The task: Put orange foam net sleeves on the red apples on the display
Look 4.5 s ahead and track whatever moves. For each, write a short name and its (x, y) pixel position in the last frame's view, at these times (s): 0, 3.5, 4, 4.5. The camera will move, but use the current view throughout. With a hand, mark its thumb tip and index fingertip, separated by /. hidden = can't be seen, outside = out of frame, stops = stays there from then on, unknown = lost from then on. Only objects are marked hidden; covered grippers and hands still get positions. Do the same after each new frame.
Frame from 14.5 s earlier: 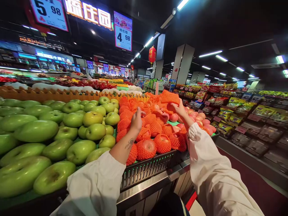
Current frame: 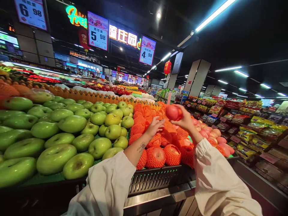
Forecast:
red apple: (173, 112) (167, 123) (160, 121) (161, 123)
orange foam net sleeve: hidden (168, 124) (160, 121) (161, 122)
left hand: (165, 120)/(162, 118) (162, 117)/(164, 119) (153, 113)/(158, 115) (156, 114)/(151, 118)

